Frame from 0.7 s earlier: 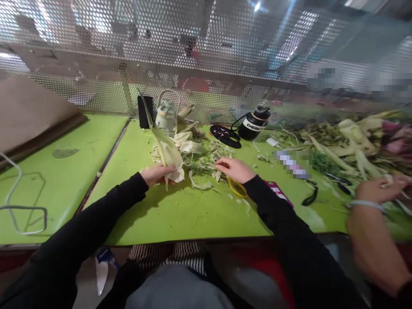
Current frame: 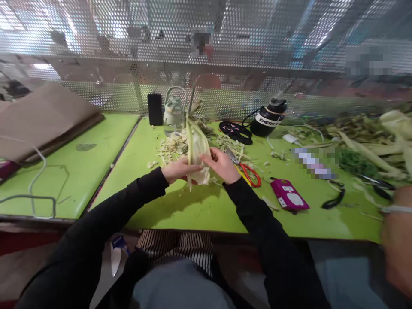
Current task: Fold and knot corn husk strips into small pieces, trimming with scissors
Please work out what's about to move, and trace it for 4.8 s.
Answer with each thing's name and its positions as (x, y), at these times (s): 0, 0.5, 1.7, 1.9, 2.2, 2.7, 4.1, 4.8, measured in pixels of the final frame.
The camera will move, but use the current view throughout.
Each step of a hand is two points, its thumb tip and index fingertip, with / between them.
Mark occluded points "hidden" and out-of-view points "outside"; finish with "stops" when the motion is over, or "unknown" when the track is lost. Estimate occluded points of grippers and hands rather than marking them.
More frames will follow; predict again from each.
large pale corn husk with long green tip: (197, 153) (199, 160) (194, 171) (194, 170) (218, 149) (209, 160) (193, 157) (211, 152)
left hand: (203, 166)/(203, 164) (191, 156)/(190, 158) (191, 164)/(192, 169) (184, 156)/(187, 159) (136, 129)/(138, 131) unknown
right hand: (202, 154)/(202, 156) (211, 153)/(210, 162) (198, 162)/(200, 166) (205, 158)/(207, 162) (232, 144)/(234, 150) (217, 149)/(219, 158) (194, 164)/(199, 160) (198, 161)/(200, 161)

